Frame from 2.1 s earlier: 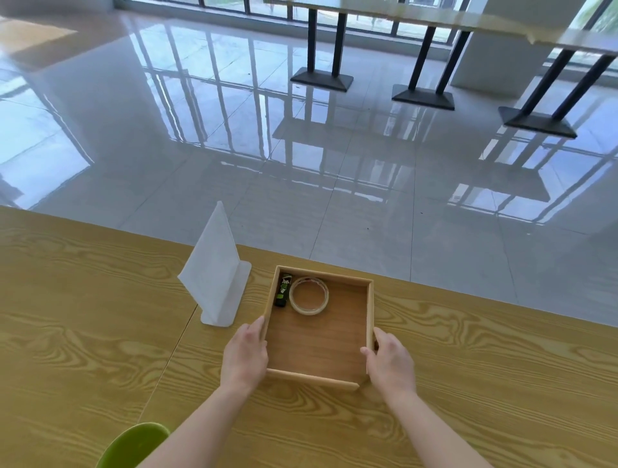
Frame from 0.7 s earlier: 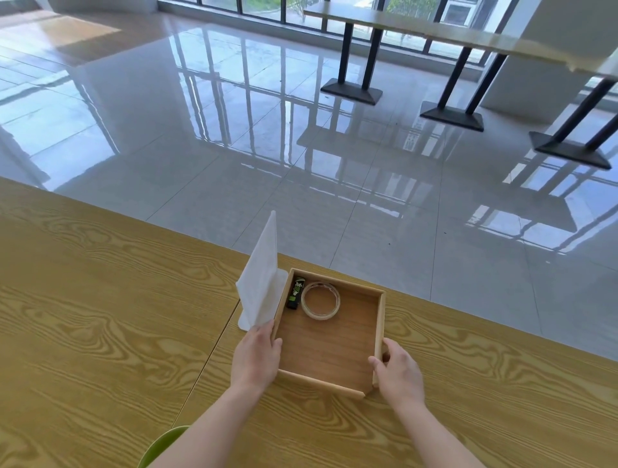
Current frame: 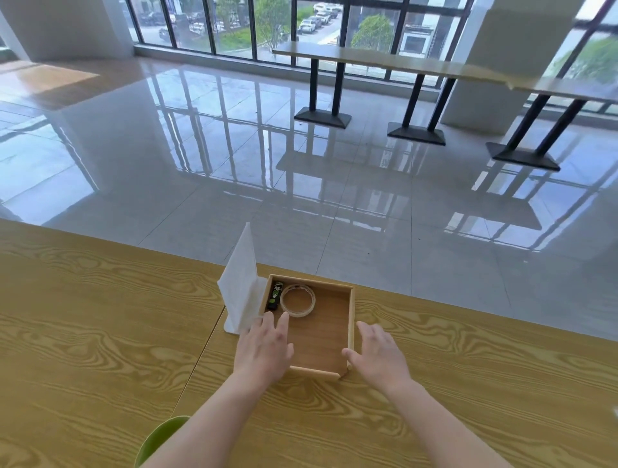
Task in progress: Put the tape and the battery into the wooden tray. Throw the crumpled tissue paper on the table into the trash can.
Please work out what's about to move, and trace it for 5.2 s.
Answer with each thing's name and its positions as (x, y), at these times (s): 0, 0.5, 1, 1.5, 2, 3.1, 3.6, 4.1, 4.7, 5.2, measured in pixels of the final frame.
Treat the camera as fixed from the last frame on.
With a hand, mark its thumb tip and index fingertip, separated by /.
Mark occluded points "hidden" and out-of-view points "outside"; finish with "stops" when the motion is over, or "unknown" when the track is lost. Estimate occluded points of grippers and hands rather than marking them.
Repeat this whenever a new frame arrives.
left hand: (292, 338)/(284, 306) (344, 340)/(334, 300) (401, 356)/(389, 307) (438, 396)/(437, 336) outside outside outside outside outside outside
right hand: (344, 346)/(360, 322) (378, 346)/(395, 316) (437, 365)/(454, 327) (477, 420)/(505, 388) outside outside outside outside outside outside

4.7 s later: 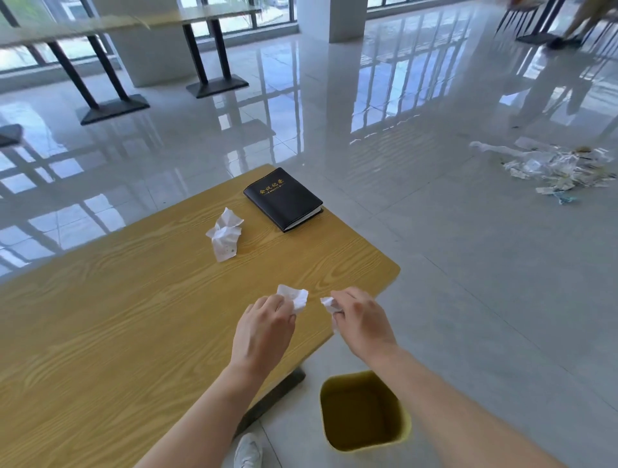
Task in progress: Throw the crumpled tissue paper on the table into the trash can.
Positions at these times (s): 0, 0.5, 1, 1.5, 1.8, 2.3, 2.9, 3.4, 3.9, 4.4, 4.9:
small folded white tissue: (293, 297) (327, 325) (361, 384) (350, 401) (344, 409) (338, 408) (336, 414) (353, 402) stops
crumpled white tissue wad: (330, 305) (362, 338) (397, 393) (391, 409) (382, 417) (371, 418) stops
left hand: (288, 320)/(288, 320) (325, 342)/(324, 344) (367, 398)/(367, 395) (359, 412)/(359, 408) (353, 422)/(352, 418) (349, 406)/(348, 408) (345, 410)/(344, 413) (355, 417)/(350, 396) (369, 419)/(361, 389) (400, 435)/(384, 394) (370, 408)/(343, 365)
right hand: (339, 312)/(333, 292) (371, 350)/(365, 334) (408, 397)/(401, 382) (405, 406)/(399, 391) (393, 411)/(390, 403) (382, 409)/(381, 407) (380, 414)/(377, 408) (379, 416)/(380, 400) (387, 412)/(389, 391) (406, 416)/(409, 389) (393, 378)/(396, 349)

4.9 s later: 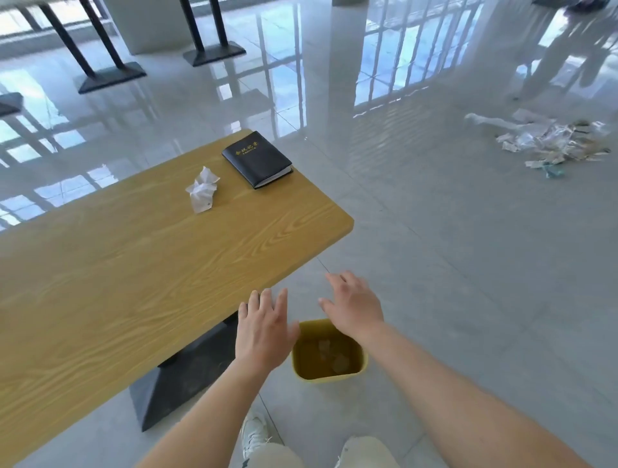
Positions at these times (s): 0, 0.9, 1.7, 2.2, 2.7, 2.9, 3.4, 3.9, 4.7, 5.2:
white tissue with dark spots: (201, 201) (201, 201) (201, 201) (201, 201) (204, 201) (196, 203) (183, 200) (196, 210) (236, 244) (302, 270)
large wrinkled white tissue: (204, 181) (204, 181) (204, 181) (204, 181) (202, 183) (199, 187) (204, 183) (230, 202) (274, 250) (334, 273)
left hand: (299, 316)/(282, 287) (162, 272)/(140, 237) (178, 217)/(161, 188) (188, 208)/(183, 190) (198, 206)/(200, 198) (183, 208)/(189, 204) (167, 209)/(171, 201) (179, 219)/(182, 217) (219, 249)/(222, 247) (285, 273)/(291, 269)
right hand: (320, 296)/(328, 277) (204, 252)/(216, 226) (207, 198)/(214, 180) (206, 178)/(206, 167) (207, 177)/(199, 168) (208, 174)/(204, 173) (214, 171)/(210, 166) (244, 191)/(239, 182) (288, 244)/(289, 232) (350, 268)/(346, 257)

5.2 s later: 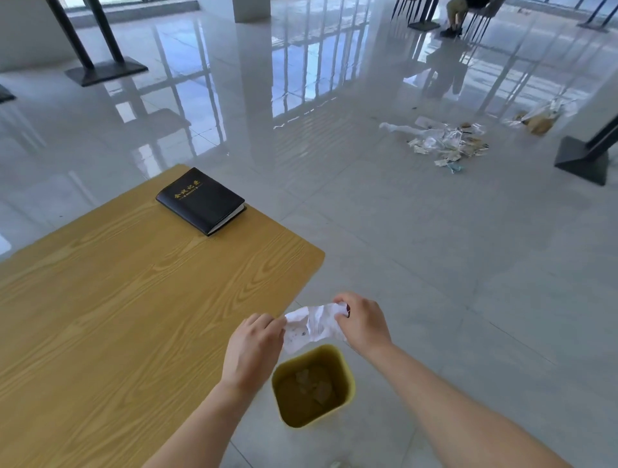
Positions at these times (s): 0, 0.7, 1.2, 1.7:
white tissue with dark spots: (295, 330) (318, 373) (306, 389) (304, 398)
large wrinkled white tissue: (326, 321) (349, 365) (339, 379) (333, 392)
left hand: (276, 337)/(283, 331) (312, 387)/(313, 375) (299, 397)/(297, 390) (300, 401)/(299, 395)
right hand: (345, 314)/(336, 301) (366, 356)/(359, 347) (354, 371)/(346, 361) (347, 383)/(339, 375)

